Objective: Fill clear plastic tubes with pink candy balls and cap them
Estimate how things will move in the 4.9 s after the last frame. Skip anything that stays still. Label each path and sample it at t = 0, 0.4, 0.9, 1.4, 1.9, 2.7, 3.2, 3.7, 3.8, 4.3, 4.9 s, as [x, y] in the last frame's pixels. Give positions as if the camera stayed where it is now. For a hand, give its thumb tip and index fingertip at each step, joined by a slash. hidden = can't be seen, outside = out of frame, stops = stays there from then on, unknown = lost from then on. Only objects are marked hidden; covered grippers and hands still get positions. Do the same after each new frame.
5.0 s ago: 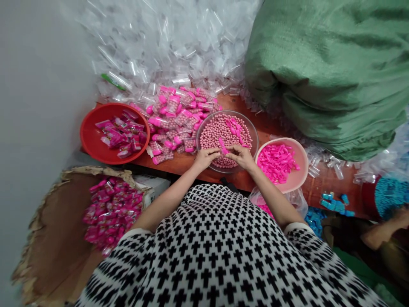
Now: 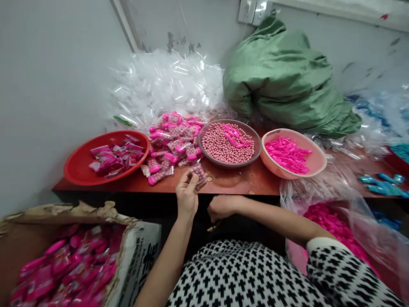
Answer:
clear plastic tube of pink candy balls: [198, 176] [208, 186] [223, 188] [227, 190] [218, 184] [210, 187] [213, 195] [199, 197] [198, 194] [196, 189] [194, 194]
pink plastic cap: hidden [230, 136] [238, 142] [235, 176] [244, 149] [210, 181] [213, 190] [202, 189] [199, 186] [197, 184] [194, 187]
left hand: [200, 173]/[196, 170] [211, 187]/[208, 180] [226, 188]/[221, 182] [229, 190]/[225, 185] [219, 185]/[217, 181] [211, 190]/[213, 185] [216, 198]/[222, 194] [202, 195]/[209, 191] [200, 194]/[207, 189] [200, 189]/[204, 188] [197, 192]/[208, 188]
right hand: [212, 214]/[215, 210] [232, 143]/[234, 137] [238, 143]/[237, 140] [242, 176]/[239, 176] [245, 156]/[240, 153] [212, 188]/[211, 184] [218, 201]/[212, 189] [208, 203]/[199, 186] [206, 207]/[197, 183] [201, 196]/[192, 181] [202, 201]/[189, 182]

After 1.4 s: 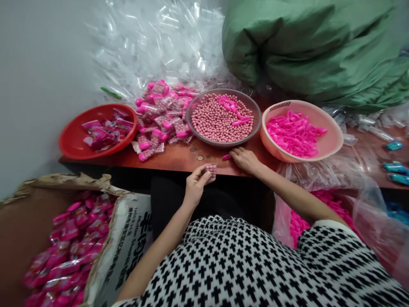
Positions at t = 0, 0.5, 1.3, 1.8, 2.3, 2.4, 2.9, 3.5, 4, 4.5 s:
clear plastic tube of pink candy balls: [210, 171] [200, 165] [192, 168] [194, 176] [179, 178] [177, 174] [176, 169] [173, 174] [183, 176] [217, 126]
pink plastic cap: [227, 157] [232, 126] [192, 161] [194, 171] [183, 170] [180, 166] [179, 164] [175, 167] [182, 167] [215, 121]
left hand: [212, 172]/[210, 166] [201, 167]/[202, 161] [194, 171]/[198, 166] [199, 179]/[206, 175] [182, 176]/[194, 171] [179, 174]/[191, 170] [181, 170]/[188, 168] [176, 172]/[192, 168] [188, 182]/[193, 168] [195, 195]/[203, 187]
right hand: [234, 157]/[232, 157] [233, 135]/[228, 131] [193, 169]/[195, 164] [197, 182]/[195, 170] [189, 183]/[178, 166] [187, 187]/[175, 163] [184, 175]/[172, 161] [185, 181]/[170, 161] [191, 180]/[182, 158] [208, 135]/[223, 112]

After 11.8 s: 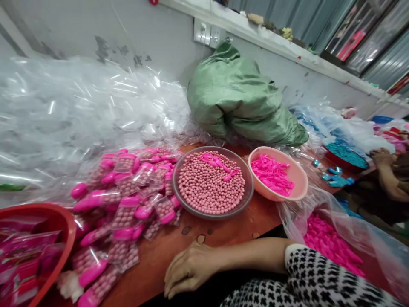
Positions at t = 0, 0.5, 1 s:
right hand: [167, 302]/[166, 296] outside outside

